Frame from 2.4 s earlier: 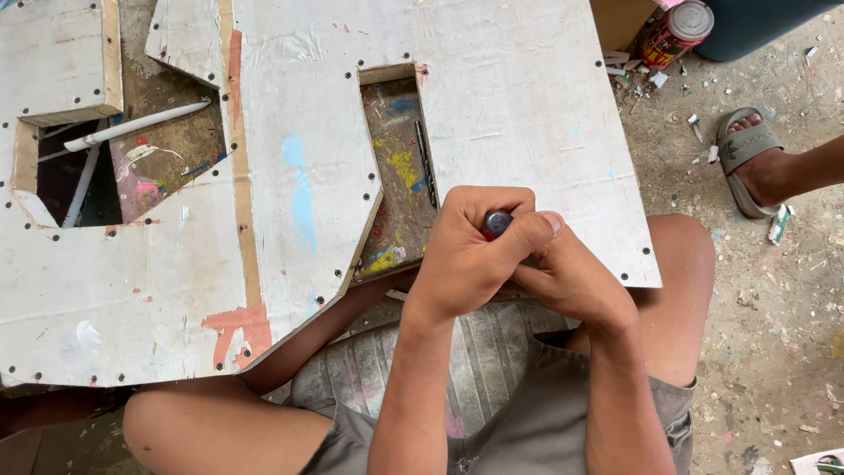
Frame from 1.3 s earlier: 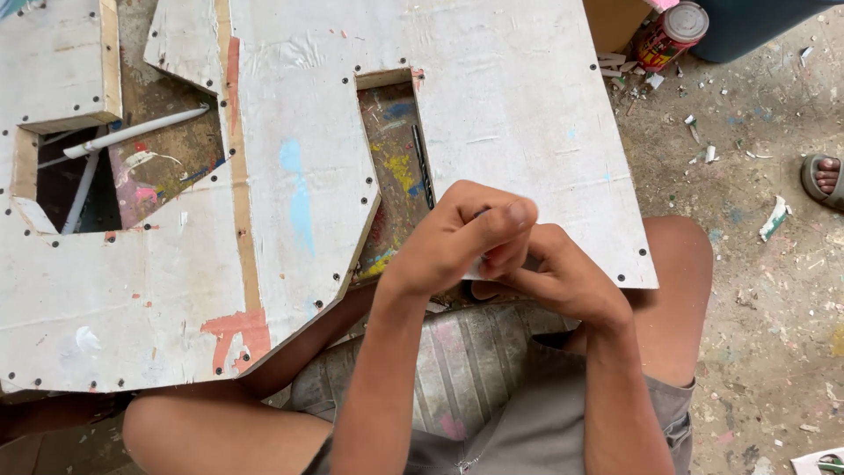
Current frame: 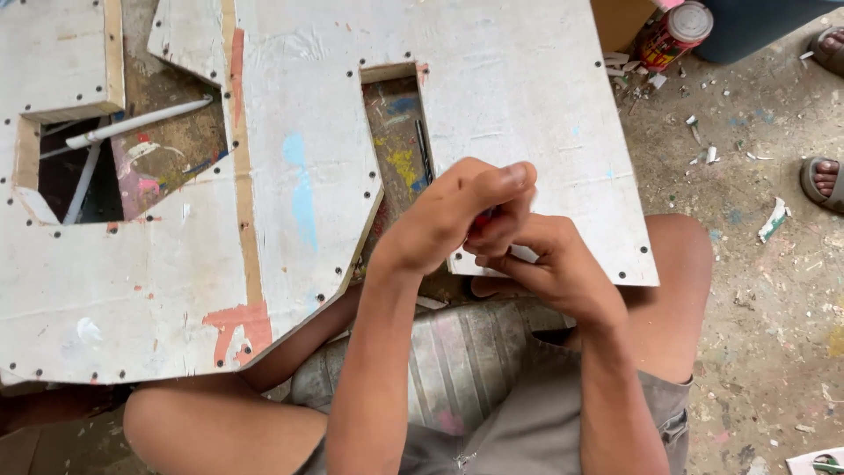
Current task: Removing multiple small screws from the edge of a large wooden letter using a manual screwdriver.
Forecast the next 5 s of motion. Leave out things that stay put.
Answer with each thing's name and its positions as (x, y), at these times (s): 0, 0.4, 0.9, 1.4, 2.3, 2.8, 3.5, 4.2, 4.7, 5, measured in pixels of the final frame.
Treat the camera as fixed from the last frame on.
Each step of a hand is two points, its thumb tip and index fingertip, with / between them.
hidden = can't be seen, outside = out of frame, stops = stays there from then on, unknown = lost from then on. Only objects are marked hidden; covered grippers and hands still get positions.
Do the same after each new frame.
red-handled screwdriver: (484, 222) (495, 238) (497, 236) (468, 229) hidden hidden (494, 232) (496, 247) (488, 236) (501, 245)
left hand: (529, 160)/(488, 240) (491, 155)/(494, 268) (534, 162)/(513, 265) (478, 171)/(481, 253) (545, 179)/(531, 247) (573, 186)/(530, 253) (500, 156)/(519, 221) (540, 216)/(497, 269) (523, 179)/(510, 264) (544, 215)/(473, 242)
right hand: (481, 257)/(483, 265) (474, 269)/(483, 271) (481, 253)/(502, 263) (465, 256)/(485, 265) (486, 246)/(500, 252) (489, 260)/(518, 272) (485, 246)/(480, 255) (489, 261)/(495, 277) (499, 261)/(504, 271) (552, 195)/(548, 188)

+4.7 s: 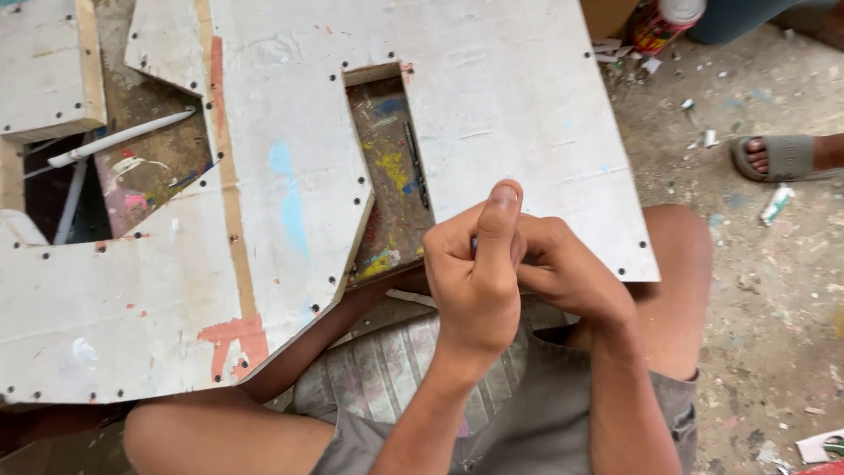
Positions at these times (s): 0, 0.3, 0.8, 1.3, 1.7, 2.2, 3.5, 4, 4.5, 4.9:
red-handled screwdriver: (476, 244) (490, 253) (514, 270) (494, 264) (478, 260) (498, 252) hidden hidden hidden (512, 248)
left hand: (505, 188)/(496, 276) (528, 225)/(457, 255) (532, 296)/(525, 273) (598, 228)/(597, 208) (500, 301)/(524, 260) (512, 295)/(533, 266) (477, 256)/(469, 262) (478, 279)/(490, 286) (480, 276)/(495, 285) (468, 270)/(475, 284)
right hand: (491, 267)/(497, 277) (540, 199)/(535, 192) (473, 329)/(471, 295) (386, 279)/(485, 280) (467, 190)/(463, 272) (516, 175)/(497, 271) (447, 200)/(517, 248) (478, 282)/(497, 307) (499, 211)/(498, 289) (498, 322)/(539, 267)

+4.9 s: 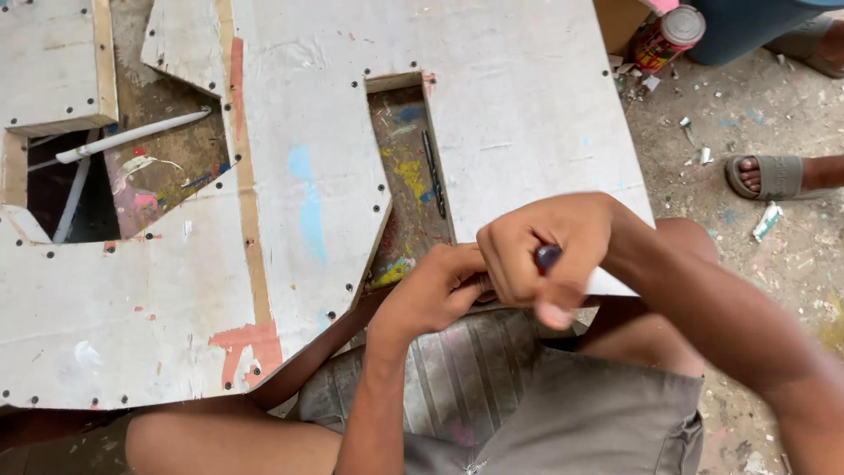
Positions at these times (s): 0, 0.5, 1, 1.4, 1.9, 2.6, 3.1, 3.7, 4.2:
red-handled screwdriver: (546, 259) (523, 335) (531, 239) (546, 267) (539, 291) (531, 256) hidden hidden (502, 299)
left hand: (492, 279)/(500, 293) (481, 299)/(517, 292) (487, 292)/(505, 302) (478, 283)/(487, 295) (479, 289)/(509, 287) (486, 281)/(510, 281) (469, 278)/(477, 287) (474, 272)/(496, 264) (470, 276)/(486, 277)
right hand: (550, 332)/(583, 278) (497, 292)/(479, 307) (501, 296)/(469, 319) (495, 249)/(566, 273) (549, 247)/(526, 315) (494, 316)/(559, 287) (473, 237)/(534, 259) (507, 327)/(559, 351) (497, 382)/(408, 398)

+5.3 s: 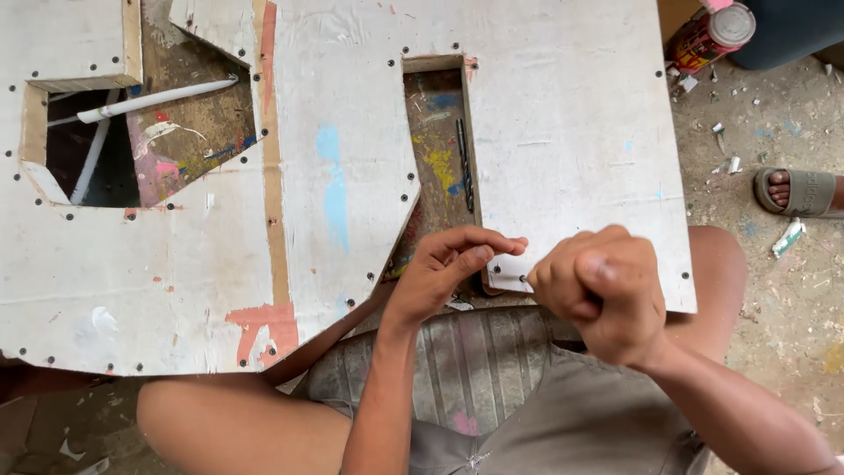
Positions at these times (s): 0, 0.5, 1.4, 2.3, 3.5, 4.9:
red-handled screwdriver: (541, 278) (704, 346) (661, 376) (661, 381) (835, 355) (692, 306)
large white wooden letter: (360, 137) (360, 137) (360, 137) (364, 141) (371, 144) (317, 92)
small black screw: (522, 278) (505, 216) stops
left hand: (492, 250)/(514, 243) (485, 255)/(502, 251) (536, 304)/(534, 284) (508, 282)/(521, 288) (547, 311)/(502, 301) (427, 227)/(423, 211)
right hand: (584, 257)/(595, 323) (835, 314)/(792, 361) (711, 313)/(713, 352) (713, 319)/(712, 354) outside (731, 241)/(728, 221)

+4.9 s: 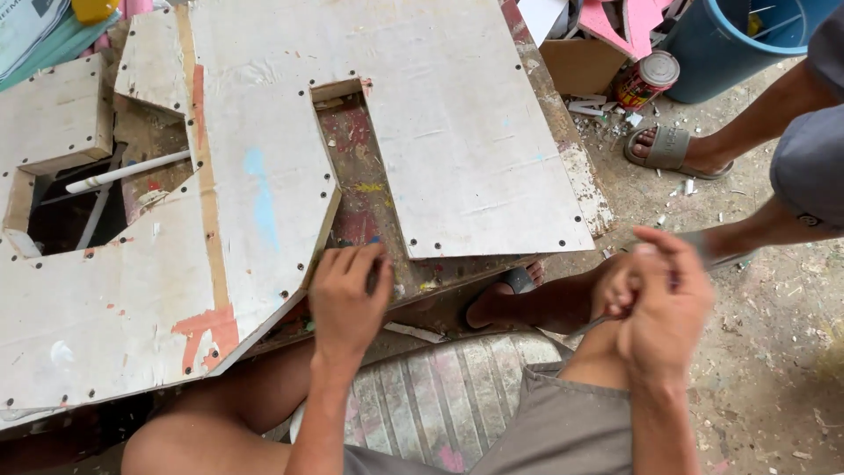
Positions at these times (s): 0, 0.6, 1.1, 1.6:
red-handled screwdriver: (620, 310) (639, 280) (611, 299) (649, 304)
left hand: (388, 261)/(384, 248) (418, 257)/(405, 247) (404, 246)/(398, 232) (402, 261)/(385, 245)
right hand: (641, 250)/(635, 233) (592, 221)/(598, 218) (605, 224)/(596, 224) (673, 231)/(658, 246)

